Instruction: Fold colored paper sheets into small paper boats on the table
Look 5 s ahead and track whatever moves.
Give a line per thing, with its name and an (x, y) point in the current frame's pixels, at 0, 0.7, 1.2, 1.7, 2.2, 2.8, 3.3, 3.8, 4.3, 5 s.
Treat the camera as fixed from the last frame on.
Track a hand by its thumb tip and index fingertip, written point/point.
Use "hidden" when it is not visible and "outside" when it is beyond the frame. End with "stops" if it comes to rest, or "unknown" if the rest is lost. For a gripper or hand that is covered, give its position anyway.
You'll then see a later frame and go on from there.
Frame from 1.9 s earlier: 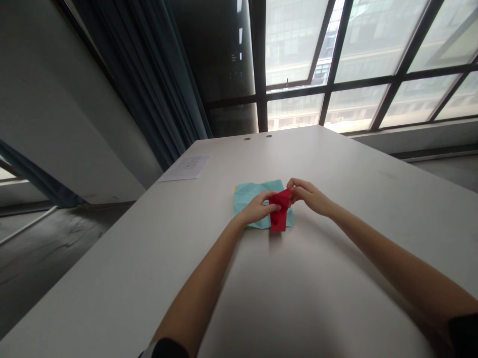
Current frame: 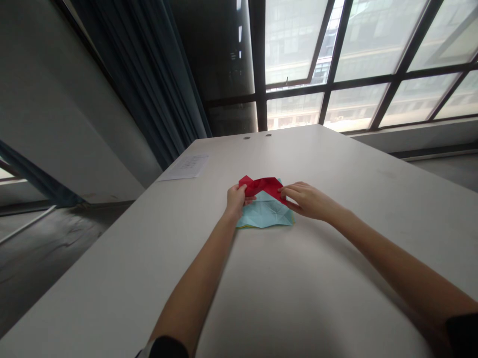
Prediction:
red paper sheet: (263, 187) (280, 202) (291, 202) (286, 208) (284, 204) (276, 187) (274, 185) (271, 185) (287, 200) (291, 195)
left hand: (247, 186)/(250, 185) (270, 186)/(270, 193) (282, 189)/(277, 190) (284, 193)/(278, 192) (275, 196)/(277, 190) (263, 188)/(261, 183) (264, 188)/(258, 183) (255, 184)/(249, 180) (269, 190)/(266, 182) (278, 200)/(278, 203)
right hand: (285, 202)/(281, 202) (287, 196)/(282, 192) (286, 196)/(285, 197) (290, 199)/(287, 199) (287, 193)/(288, 194) (292, 183)/(295, 177) (289, 188)/(288, 189) (294, 190)/(295, 192) (290, 184)/(290, 181) (299, 177)/(298, 182)

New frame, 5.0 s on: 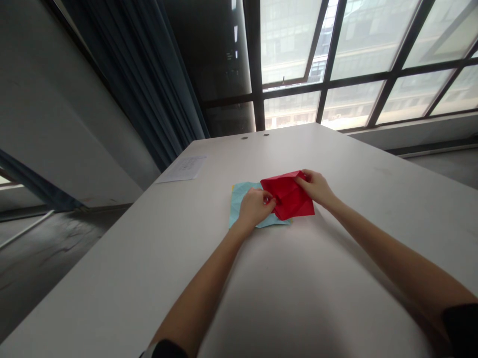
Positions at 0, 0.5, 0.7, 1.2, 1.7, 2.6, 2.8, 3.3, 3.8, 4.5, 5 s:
red paper sheet: (288, 195) (289, 190) (288, 185) (286, 201) (270, 189) (261, 204) (261, 206) (257, 202) (195, 203) (187, 202) (186, 203)
paper stack with light blue top sheet: (245, 195) (245, 195) (245, 195) (245, 195) (245, 195) (245, 195) (241, 193) (231, 190) (224, 192) (214, 204) (211, 210)
left hand: (275, 201)/(276, 203) (259, 188)/(260, 191) (253, 186)/(254, 187) (244, 183)/(244, 185) unknown
right hand: (296, 177)/(295, 182) (298, 179)/(297, 181) (299, 179)/(298, 180) (300, 178)/(299, 180) (291, 177)/(299, 166) (271, 210)/(269, 197) (271, 213)/(272, 194) (272, 216)/(273, 193) (272, 214)/(272, 196) (292, 200)/(286, 189) (298, 204)/(295, 190)

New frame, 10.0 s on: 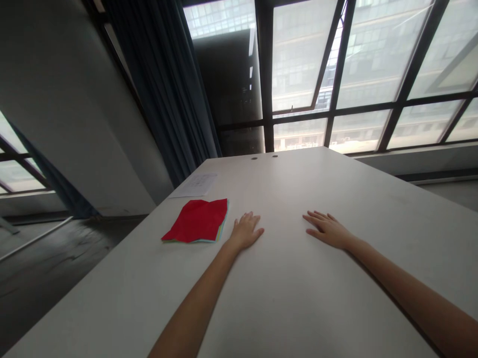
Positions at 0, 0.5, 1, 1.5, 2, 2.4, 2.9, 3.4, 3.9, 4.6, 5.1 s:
red paper sheet: (199, 221) (197, 219) (195, 219) (217, 210) (266, 215) (274, 229) (288, 226) (288, 226) (290, 230) (292, 232) (293, 238)
left hand: (262, 229)/(259, 216) (225, 221)/(216, 219) (219, 220)/(215, 223) (239, 208)/(237, 209) (290, 239)/(284, 239) (281, 231)/(280, 230) (270, 230)/(265, 218) (265, 228)/(259, 218) (261, 226)/(261, 225) (260, 227)/(264, 223) (261, 226)/(267, 226)

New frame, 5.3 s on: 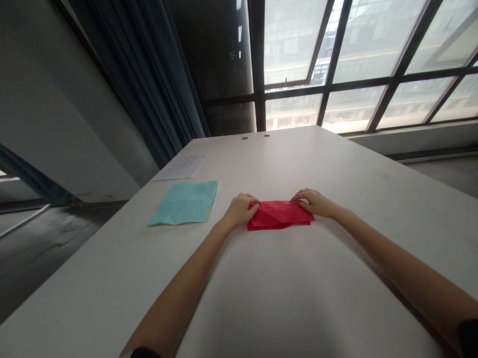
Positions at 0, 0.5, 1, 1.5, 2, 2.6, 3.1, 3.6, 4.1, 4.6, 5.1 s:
red paper sheet: (279, 215) (274, 211) (274, 208) (273, 203) (271, 204) (269, 205) (269, 206) (280, 203) (277, 204) stops
left hand: (258, 206)/(262, 206) (265, 214)/(266, 208) (271, 210)/(268, 208) (272, 207)/(266, 195) unknown
right hand: (299, 202)/(290, 205) (286, 209)/(282, 206) (283, 207)/(278, 205) (280, 204)/(276, 193) unknown

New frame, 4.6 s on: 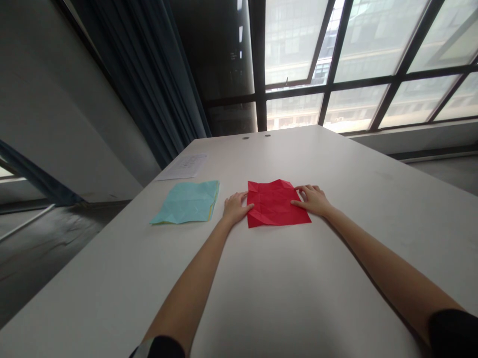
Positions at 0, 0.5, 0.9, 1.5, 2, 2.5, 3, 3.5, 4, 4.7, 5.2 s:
left hand: (253, 204)/(249, 192) (250, 204)/(246, 188) (250, 203)/(250, 196) (244, 202)/(252, 202) (267, 203)/(265, 202) (271, 211)/(266, 198) (260, 207)/(254, 195) unknown
right hand: (292, 202)/(296, 190) (292, 202)/(295, 191) (296, 199)/(295, 193) (303, 196)/(295, 198) (287, 200)/(280, 200) (278, 210)/(275, 197) (288, 206)/(287, 192) (286, 212)/(283, 207) (290, 188)/(287, 191) (299, 195)/(297, 193) (301, 198)/(294, 194)

